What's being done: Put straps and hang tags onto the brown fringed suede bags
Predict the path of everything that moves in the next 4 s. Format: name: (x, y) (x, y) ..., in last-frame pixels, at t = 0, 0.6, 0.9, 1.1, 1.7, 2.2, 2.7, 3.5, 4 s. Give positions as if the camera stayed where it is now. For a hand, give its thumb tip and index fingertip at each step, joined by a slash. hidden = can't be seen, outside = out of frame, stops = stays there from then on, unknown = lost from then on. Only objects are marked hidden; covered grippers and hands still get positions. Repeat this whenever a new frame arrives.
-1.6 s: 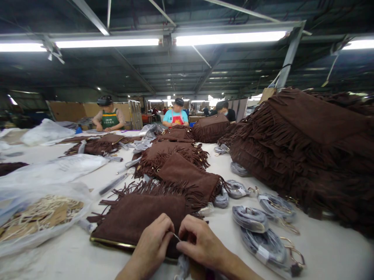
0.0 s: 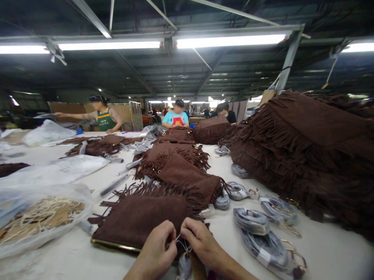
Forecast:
brown fringed suede bag: (143, 219) (143, 219) (143, 219) (143, 219) (143, 219) (143, 219) (155, 224) (151, 222) (160, 202)
kraft paper hang tag with string: (198, 267) (196, 263) (190, 248) (189, 235) (167, 221) (194, 245) (198, 241) hidden hidden
left hand: (173, 243)/(172, 245) (173, 236)/(167, 235) (172, 233)/(172, 233) (184, 240)/(184, 224) (162, 218)/(164, 207) (158, 204)/(164, 187) (171, 234)/(172, 219) (119, 240)/(124, 242) (141, 249)/(142, 247)
right hand: (182, 231)/(186, 240) (199, 272)/(196, 254) (197, 259)/(193, 259) (192, 236)/(194, 241) (195, 230)/(193, 238) (181, 279)/(189, 278) (201, 228)/(199, 233) (169, 236)/(166, 235) unknown

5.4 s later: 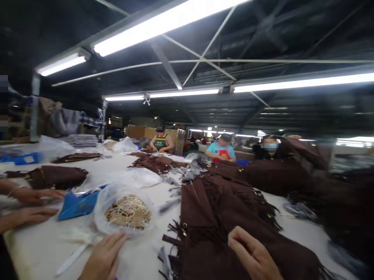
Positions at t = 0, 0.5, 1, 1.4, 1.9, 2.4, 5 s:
brown fringed suede bag: (217, 253) (217, 253) (217, 253) (229, 275) (222, 271) (214, 264) (232, 254)

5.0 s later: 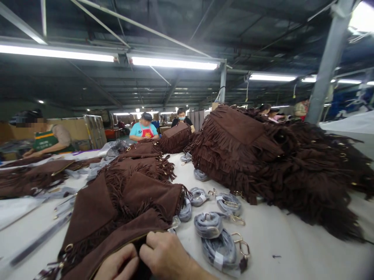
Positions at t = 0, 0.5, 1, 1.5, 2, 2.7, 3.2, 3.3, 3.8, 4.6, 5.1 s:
brown fringed suede bag: (117, 247) (135, 234) (122, 253) outside (112, 260) (112, 252) stops
coiled plastic-wrapped strap with gold clasps: (208, 225) (208, 225) (167, 198) (90, 259) outside outside outside outside outside outside outside
left hand: (141, 255)/(137, 269) (179, 224)/(180, 227) (166, 198)/(169, 198) (97, 268)/(105, 253) (116, 245)/(119, 255) (108, 268)/(133, 233) (120, 249)/(130, 245) (121, 248)/(132, 240) (131, 256)/(143, 241) (137, 242)/(142, 248) (142, 251)/(139, 270)
right hand: (141, 256)/(145, 257) (133, 252)/(131, 254) unknown

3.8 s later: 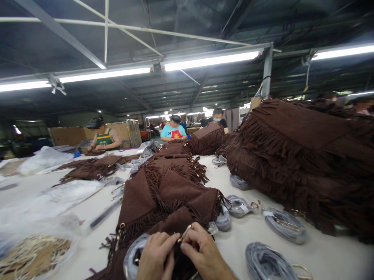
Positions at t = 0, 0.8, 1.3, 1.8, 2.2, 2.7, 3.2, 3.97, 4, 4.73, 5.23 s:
brown fringed suede bag: (169, 233) (169, 233) (169, 233) (169, 233) (169, 233) (169, 233) (169, 233) (146, 266) (146, 265) outside (147, 266)
coiled plastic-wrapped strap with gold clasps: (136, 255) (136, 258) (138, 259) (138, 259) (138, 259) (139, 260) (143, 258) (196, 224) (198, 229) hidden hidden
left hand: (172, 248)/(182, 237) (178, 236)/(182, 243) (183, 246)/(181, 263) (186, 249)/(182, 267) (185, 248)/(183, 267) (185, 255)/(187, 274) (146, 251)/(152, 233) outside outside (128, 241)/(129, 254) unknown
right hand: (184, 246)/(186, 253) (188, 250)/(183, 232) (186, 238)/(186, 245) (184, 243)/(186, 252) (186, 245)/(186, 257) (191, 253)/(192, 271) (189, 244)/(183, 248) (198, 227)/(205, 236) (199, 232)/(206, 241) outside outside/(172, 257)

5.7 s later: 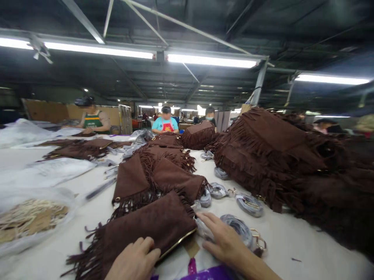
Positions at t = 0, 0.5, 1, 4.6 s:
brown fringed suede bag: (143, 232) (154, 235) (150, 237) (158, 158)
brown fringed suede bag: (131, 180) (131, 180) (131, 180) (145, 213)
left hand: (141, 263)/(155, 260) outside outside (122, 229)/(135, 222)
right hand: (212, 235)/(199, 215) outside outside (200, 237)/(192, 235)

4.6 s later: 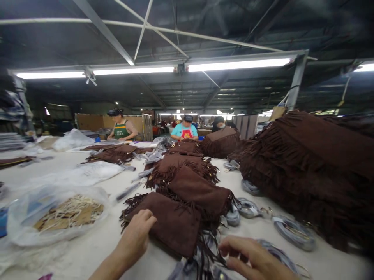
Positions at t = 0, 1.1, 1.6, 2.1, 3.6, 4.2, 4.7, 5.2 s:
kraft paper hang tag with string: hidden hidden hidden (106, 226) (242, 279) outside outside hidden
left hand: (146, 235)/(157, 230) (76, 246)/(86, 243) (80, 223)/(86, 218) (107, 209)/(108, 221) (89, 224)/(102, 212) (221, 265)/(220, 273) unknown

